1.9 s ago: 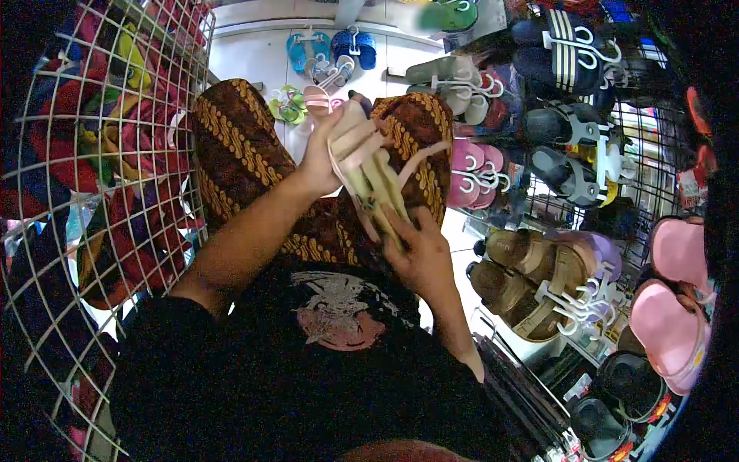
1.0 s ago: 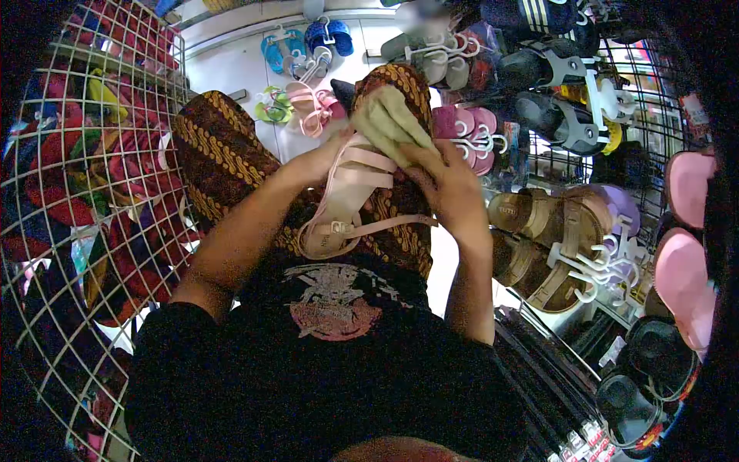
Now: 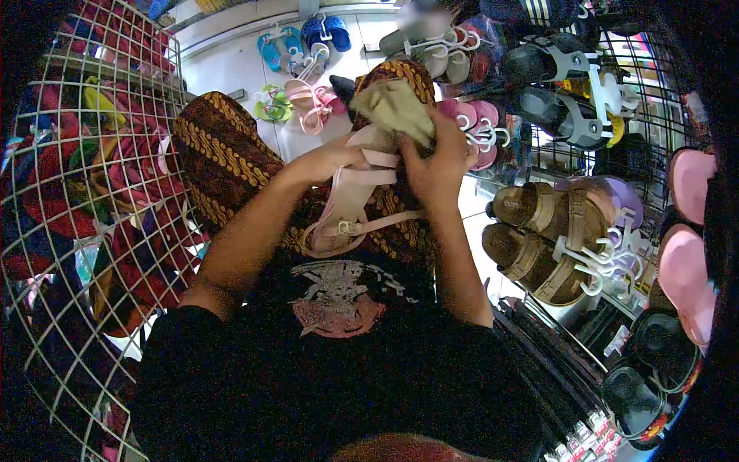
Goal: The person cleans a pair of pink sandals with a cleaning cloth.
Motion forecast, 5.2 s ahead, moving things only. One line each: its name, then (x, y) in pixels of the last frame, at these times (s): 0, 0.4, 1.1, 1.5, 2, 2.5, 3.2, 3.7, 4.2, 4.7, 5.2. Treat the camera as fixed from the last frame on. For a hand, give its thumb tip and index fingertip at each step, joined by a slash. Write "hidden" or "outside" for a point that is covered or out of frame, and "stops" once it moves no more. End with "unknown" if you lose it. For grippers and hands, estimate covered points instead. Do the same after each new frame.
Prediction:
pink strappy sandal: (350, 194) (345, 201) (343, 198) (345, 188) (336, 161) (344, 153) (348, 158) (347, 160) (343, 157) (339, 166) (348, 172)
folded olive-green cleaning cloth: (395, 111) (364, 133) (363, 129) (391, 105) (445, 113) (401, 127) (397, 126) (377, 135) (435, 108) (437, 120) (393, 109)
left hand: (362, 164)/(379, 153) (355, 165)/(376, 154) (348, 171)/(370, 145) (351, 170)/(378, 140) (307, 95)/(351, 94) (316, 97)/(346, 91) (318, 101)/(346, 92) (314, 100)/(345, 88) (300, 100)/(340, 92) (314, 99)/(364, 96) (319, 98)/(371, 111)
right hand: (399, 143)/(421, 112) (398, 145)/(418, 115) (381, 151)/(400, 116) (394, 139)/(416, 109) (438, 123)/(454, 109) (385, 154)/(420, 113) (383, 156)/(417, 121) (368, 164)/(400, 120) (422, 122)/(448, 106) (436, 121)/(447, 115) (400, 135)/(418, 102)

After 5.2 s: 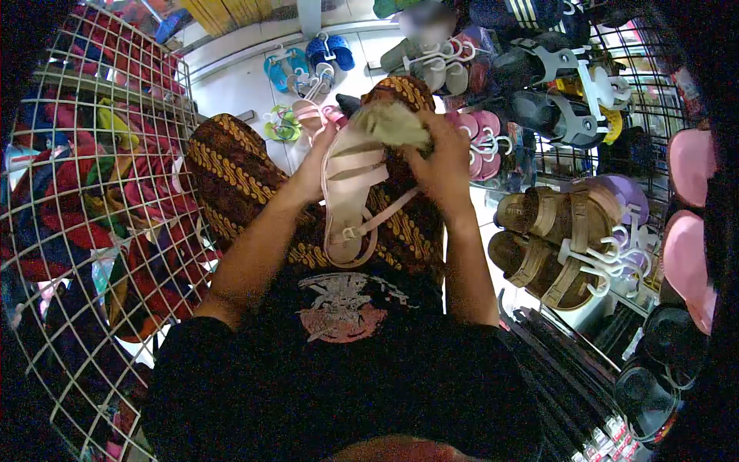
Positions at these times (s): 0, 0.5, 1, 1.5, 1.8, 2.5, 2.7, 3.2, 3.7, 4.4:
pink strappy sandal: (351, 187) (347, 182) (354, 168) (339, 160) (338, 157) (340, 154) (336, 157) (330, 152) (340, 160) (343, 194)
folded olive-green cleaning cloth: (390, 125) (433, 108) (409, 136) (352, 181) (360, 170) (361, 174) (361, 180) (351, 165) (361, 172) (431, 159)
left hand: (320, 118)/(370, 128) (322, 110)/(363, 115) (307, 113)/(339, 116) (291, 119)/(333, 108) (292, 121)/(334, 106) (296, 108)/(328, 91) (300, 115)/(325, 94) (287, 109)/(321, 94) (289, 108)/(328, 101) (335, 105)/(376, 119)
right hand: (398, 149)/(414, 116) (441, 131)/(452, 113) (412, 163)/(427, 120) (365, 200)/(358, 162) (364, 190)/(361, 154) (381, 212)/(386, 165) (385, 232)/(381, 191) (372, 212)/(367, 182) (372, 209)/(369, 177) (429, 213)/(458, 156)

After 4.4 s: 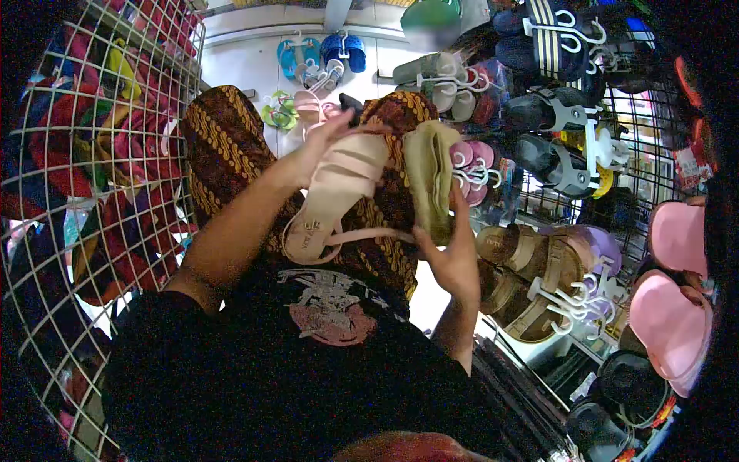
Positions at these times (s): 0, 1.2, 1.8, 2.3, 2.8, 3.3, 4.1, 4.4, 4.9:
pink strappy sandal: (336, 194) (341, 204) (337, 201) (326, 165) (304, 178) (304, 191) (265, 214) (261, 214) (260, 202)
folded olive-green cleaning cloth: (430, 179) (391, 136) (397, 125) (476, 165) (409, 191) (430, 176) (272, 176) (271, 185) (290, 164)
left hand: (350, 105)/(384, 128) (366, 174)/(384, 154) (320, 108)/(387, 152) (296, 93)/(344, 101) (283, 103)/(330, 89) (318, 110)/(340, 122) (285, 96)/(287, 113) (260, 103)/(263, 119) (260, 107)/(264, 126)
right hand: (417, 229)/(455, 181) (412, 179)/(426, 156) (395, 153)/(419, 143) (420, 175)/(444, 166) (388, 226)/(413, 198) (403, 208)/(440, 174) (298, 216)/(291, 176) (295, 218)/(293, 172) (303, 219)/(300, 172)

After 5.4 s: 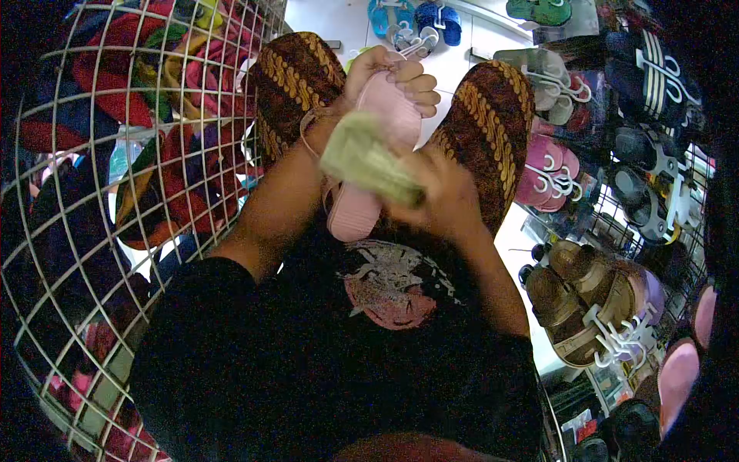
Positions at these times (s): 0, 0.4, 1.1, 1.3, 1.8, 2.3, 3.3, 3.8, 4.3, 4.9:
pink strappy sandal: (375, 144) (378, 155) (381, 163) (387, 168) (402, 168) (418, 170) (426, 165) (423, 177) (424, 173) (428, 180)
folded olive-green cleaning cloth: (367, 159) (419, 116) (544, 158) (619, 220) (504, 127) (461, 131) (477, 139) (506, 176) (434, 218) (437, 220)
left hand: (390, 60)/(388, 80) (408, 57)/(408, 72) (429, 85)/(423, 105) (428, 104)/(436, 109) (441, 103)/(450, 127) (437, 105)/(452, 103) (449, 87)/(473, 108) (480, 133)/(455, 115) (466, 127)/(471, 106) (466, 128)/(482, 111)
right hand: (395, 201)/(398, 149) (411, 176)/(429, 121) (555, 168)/(521, 145) (604, 245)/(586, 182) (514, 128)/(488, 119) (456, 165)/(497, 116) (467, 172)/(506, 137) (489, 215)/(517, 186) (430, 252)/(461, 206) (451, 241)/(463, 214)

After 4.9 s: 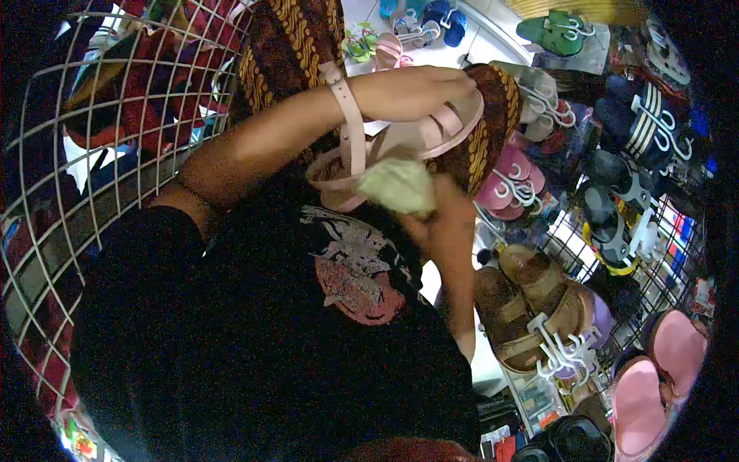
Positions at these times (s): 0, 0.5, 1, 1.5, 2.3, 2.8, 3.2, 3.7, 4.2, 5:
pink strappy sandal: (398, 141) (393, 150) (383, 129) (384, 127) (385, 135) (382, 138) (384, 142) (385, 139) (389, 138) (392, 153)
folded olive-green cleaning cloth: (397, 186) (447, 173) (393, 185) (379, 182) (400, 167) (443, 152) (446, 142) (441, 144) (461, 132) (495, 135)
left hand: (453, 97)/(472, 90) (471, 100)/(466, 95) (441, 67)/(453, 72) (447, 63)/(453, 81) (439, 84)/(466, 103) (457, 96)/(467, 105) (425, 117)/(464, 99) (445, 115)/(471, 93) (449, 98)/(463, 100) (402, 111)/(426, 142)
right hand: (407, 212)/(426, 185) (427, 191)/(454, 168) (404, 213)/(418, 176) (402, 192)/(421, 169) (421, 164)/(445, 151) (436, 152)/(458, 142) (448, 145)/(463, 140) (444, 149)/(461, 138) (446, 137)/(473, 128) (513, 118)/(496, 121)

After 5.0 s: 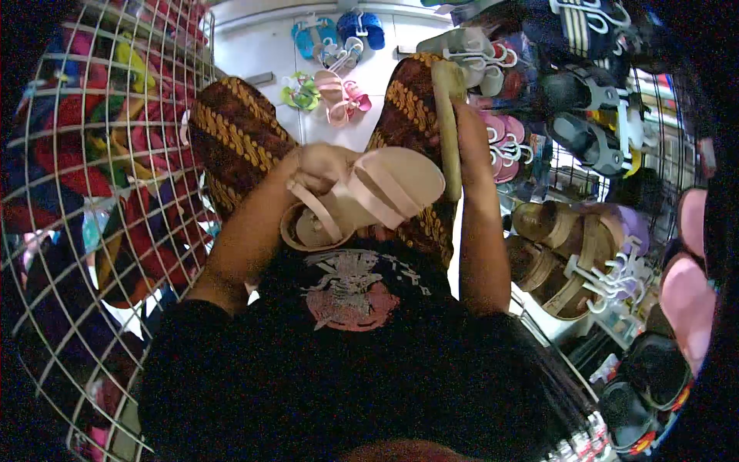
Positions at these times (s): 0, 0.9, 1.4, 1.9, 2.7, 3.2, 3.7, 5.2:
pink strappy sandal: (365, 196) (315, 88) (330, 75) (328, 73) (331, 56) (329, 60) (325, 64) (297, 104)
folded olive-green cleaning cloth: (448, 121) (332, 17) (339, 25) (343, 24) (367, 47) (363, 44) (364, 45) (440, 122)
left hand: (353, 160)/(389, 169) (324, 58)/(334, 49) (335, 51)/(339, 34) (337, 53)/(338, 36) (335, 63)/(334, 47) (334, 59)/(334, 37) (300, 25)/(336, 33) (278, 37)/(324, 46)
right hand: (453, 98)/(442, 108) (341, 27)/(346, 3) (355, 32)/(352, 12) (348, 32)/(354, 12) (363, 8)/(369, 35) (359, 8)/(361, 24) (359, 10)/(362, 19) (458, 112)/(424, 108)

